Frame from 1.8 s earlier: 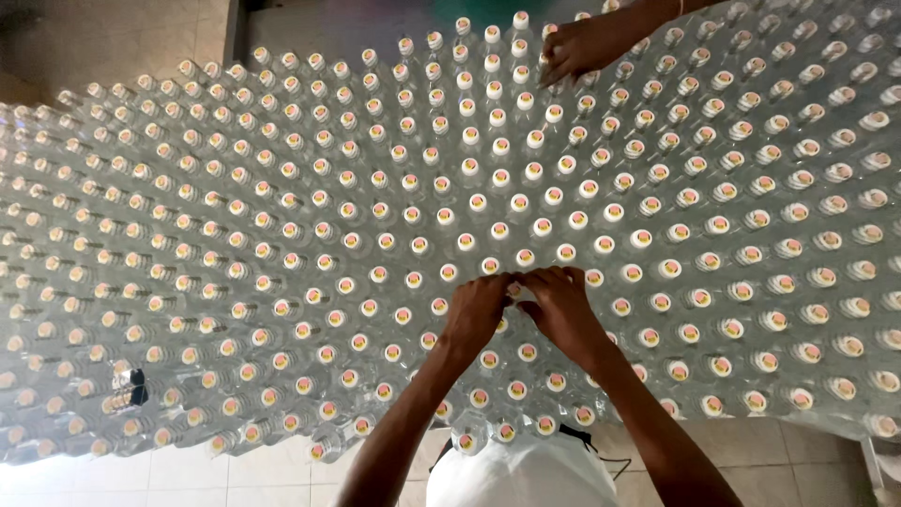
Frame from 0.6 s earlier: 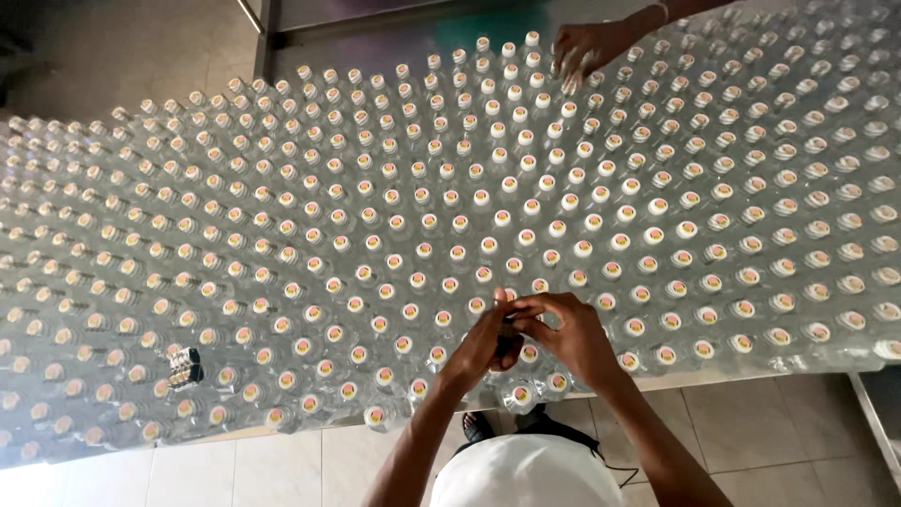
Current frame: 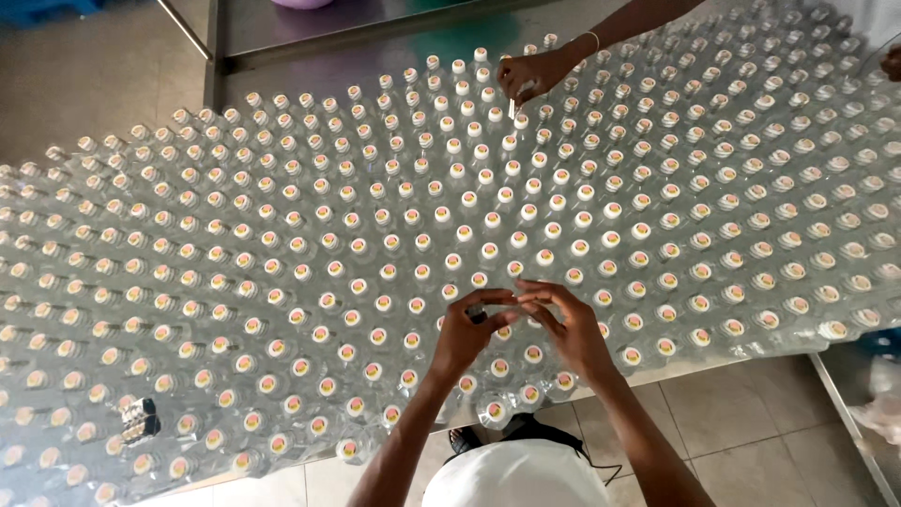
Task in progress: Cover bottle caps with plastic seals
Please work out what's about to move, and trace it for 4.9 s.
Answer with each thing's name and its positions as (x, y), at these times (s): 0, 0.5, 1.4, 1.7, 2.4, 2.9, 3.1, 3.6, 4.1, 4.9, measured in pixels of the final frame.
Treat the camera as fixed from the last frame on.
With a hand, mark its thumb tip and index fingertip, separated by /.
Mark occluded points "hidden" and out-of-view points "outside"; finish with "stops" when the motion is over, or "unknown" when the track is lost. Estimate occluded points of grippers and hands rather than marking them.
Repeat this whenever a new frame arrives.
bunch of black-printed plastic seals: (477, 314) (512, 247) hidden hidden (484, 344) (502, 321) (533, 282) hidden hidden hidden
clear plastic cap seal: (515, 300) (548, 240) (545, 250) (547, 247) hidden hidden hidden hidden hidden hidden
clear plastic cap seal: hidden hidden hidden hidden (489, 320) (545, 300) (571, 273) (584, 228) (582, 239) (580, 240)
left hand: (519, 314)/(511, 294) (538, 244)/(540, 233) (534, 265)/(539, 248) (537, 254)/(537, 233) (476, 294)/(511, 310) (521, 300)/(536, 296) (571, 288)/(566, 268) (578, 232)/(577, 221) (577, 248)/(577, 234) (576, 252)/(575, 233)
right hand: (525, 302)/(516, 292) (557, 239)/(551, 226) (554, 263)/(545, 241) (559, 260)/(549, 235) (495, 330)/(497, 306) (553, 304)/(550, 293) (584, 271)/(579, 259) (592, 226)/(586, 217) (598, 243)/(588, 231) (588, 247)/(580, 231)

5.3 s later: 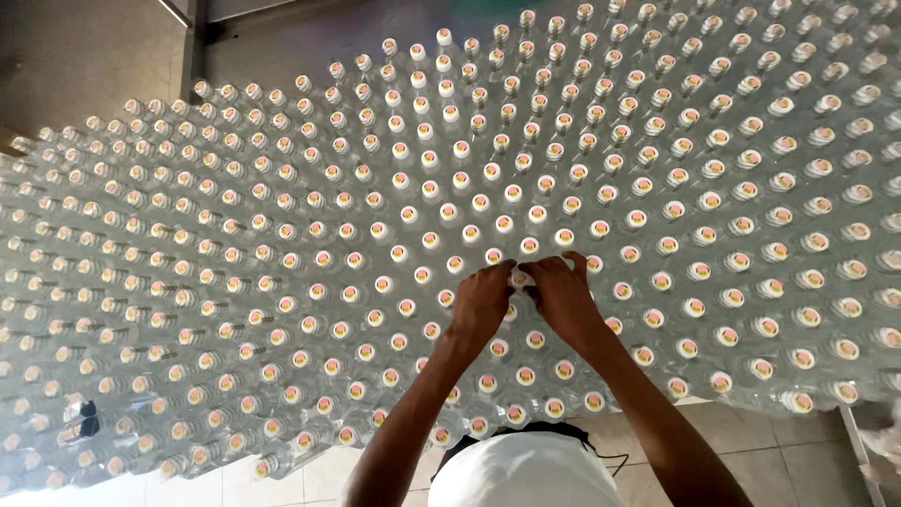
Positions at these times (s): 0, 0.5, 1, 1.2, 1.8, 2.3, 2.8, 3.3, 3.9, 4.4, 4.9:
bunch of black-printed plastic seals: hidden (441, 356) (442, 412) (455, 424) (493, 345) (520, 290) hidden hidden hidden hidden (473, 349)
clear plastic cap seal: hidden hidden (444, 394) (463, 402) (531, 331) (561, 282) (558, 262) (557, 262) (556, 273) (553, 268) hidden
left hand: (510, 290)/(513, 267) (417, 305)/(471, 304) (440, 366)/(480, 377) (457, 375)/(494, 394) (513, 332)/(526, 320) (559, 292)/(555, 272) (551, 263)/(550, 254) (551, 263)/(547, 252) (547, 281)/(551, 267) (546, 271)/(539, 255) (462, 308)/(498, 301)
right hand: (528, 292)/(523, 271) (456, 366)/(455, 324) (442, 406)/(449, 390) (466, 409)/(469, 396) (544, 338)/(541, 328) (569, 285)/(571, 272) (569, 260)/(564, 249) (571, 262)/(563, 255) (566, 287)/(559, 262) (565, 281)/(557, 260) (471, 342)/(472, 320)

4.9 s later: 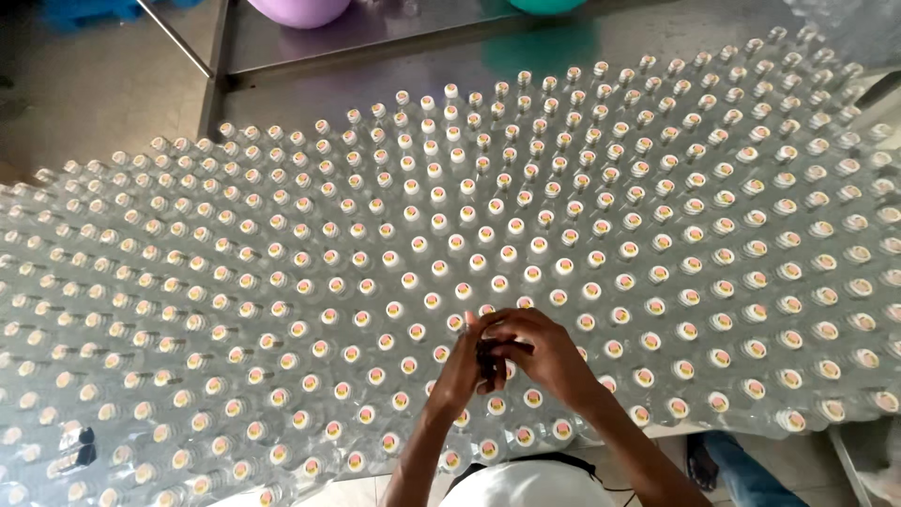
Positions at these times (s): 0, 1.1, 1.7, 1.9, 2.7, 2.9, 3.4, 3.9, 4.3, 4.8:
bunch of black-printed plastic seals: (487, 361) (430, 393) (524, 318) (558, 287) hidden hidden hidden hidden (541, 330) (439, 431)
clear plastic cap seal: hidden (478, 378) (566, 315) (595, 285) (597, 280) (596, 284) (593, 283) (591, 283) hidden hidden
left hand: (477, 320)/(509, 316) (463, 392)/(472, 375) (559, 322)/(558, 314) (591, 292)/(591, 285) (594, 287)/(596, 277) (588, 288)/(590, 280) (578, 296)/(582, 280) (580, 296)/(585, 268) (539, 282)/(558, 282) (432, 377)/(466, 421)
right hand: (487, 352)/(487, 330) (488, 389)/(478, 376) (576, 323)/(574, 306) (598, 298)/(599, 270) (608, 288)/(601, 270) (607, 295)/(599, 269) (600, 287)/(599, 266) (599, 293)/(593, 265) (550, 333)/(554, 299) (452, 406)/(446, 391)

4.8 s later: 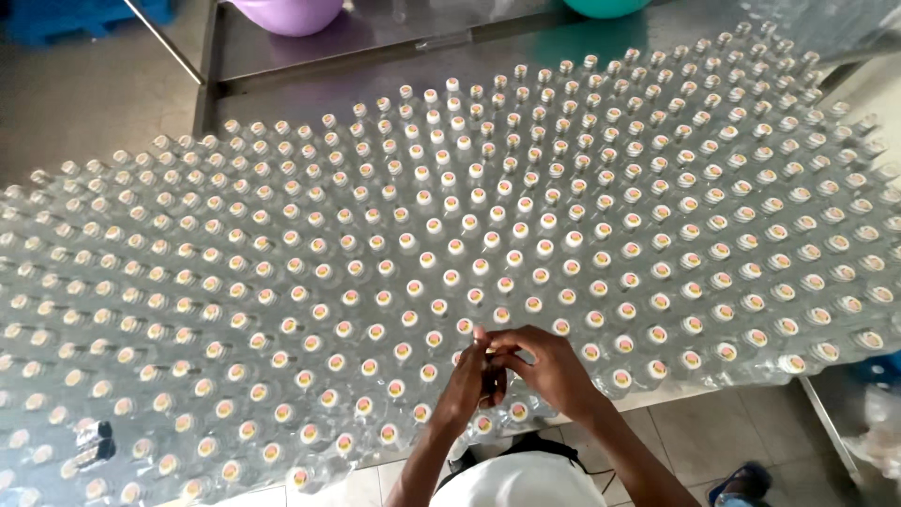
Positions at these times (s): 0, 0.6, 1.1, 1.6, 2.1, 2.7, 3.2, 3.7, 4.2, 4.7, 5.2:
bunch of black-printed plastic seals: (489, 379) (391, 388) (379, 320) (387, 283) (385, 288) (388, 288) (387, 285) (388, 285) hidden hidden hidden
clear plastic cap seal: hidden (436, 362) (413, 302) (409, 273) (410, 277) (410, 279) (408, 278) (407, 276) (409, 280) stops
left hand: (479, 328)/(512, 370) (419, 372)/(427, 361) (410, 310)/(404, 302) (402, 274)/(404, 267) (404, 279)/(404, 270) (402, 279)/(404, 273) (397, 274)/(401, 268) (398, 273)/(403, 267) (402, 278)/(404, 269) (409, 290)/(401, 262) (406, 300)/(402, 270)
right hand: (495, 359)/(489, 345) (446, 367)/(433, 356) (413, 302)/(408, 291) (413, 270)/(407, 263) (413, 268)/(406, 264) (410, 275)/(402, 269) (411, 276)/(406, 276) (407, 263)/(407, 267) (415, 272)/(414, 277) (409, 290)/(395, 269) (422, 297)/(409, 284)

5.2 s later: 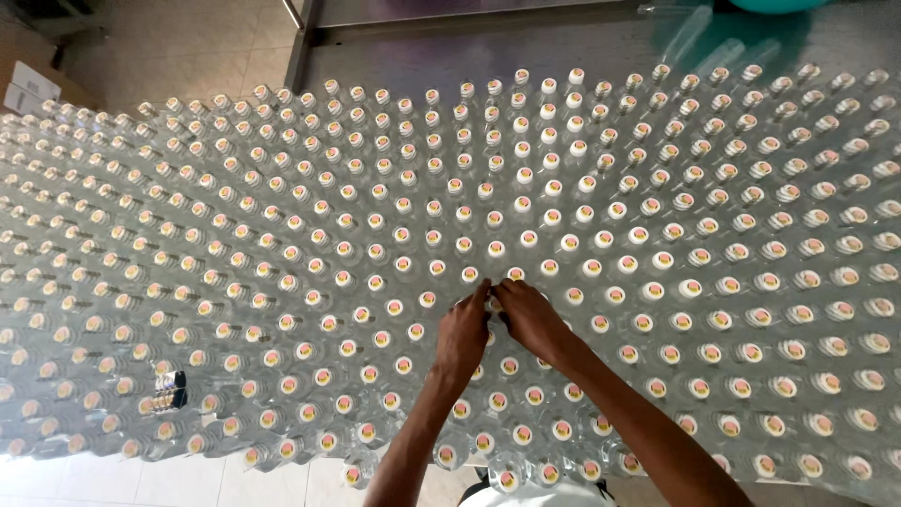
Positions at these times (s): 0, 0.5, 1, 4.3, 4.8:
bunch of black-printed plastic seals: hidden (453, 331) (402, 385) (556, 452) outside
left hand: (486, 317)/(488, 283) (469, 328)/(467, 302) (423, 373)/(428, 353) (579, 446)/(588, 428) outside
right hand: (503, 315)/(492, 299) (498, 318)/(487, 301) outside unknown

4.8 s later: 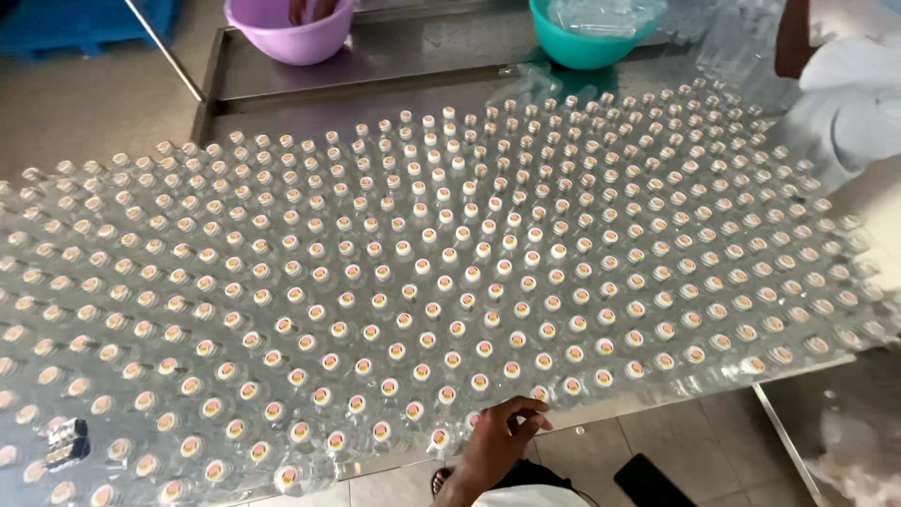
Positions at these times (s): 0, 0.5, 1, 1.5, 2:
bunch of black-printed plastic seals: (514, 424) (586, 482) hidden hidden hidden
black smartphone: hidden outside outside (649, 499) (651, 491)
left hand: (538, 420)/(549, 412) (610, 439)/(627, 481) (633, 461)/(633, 500) (641, 444)/outside (640, 436)/(678, 494)

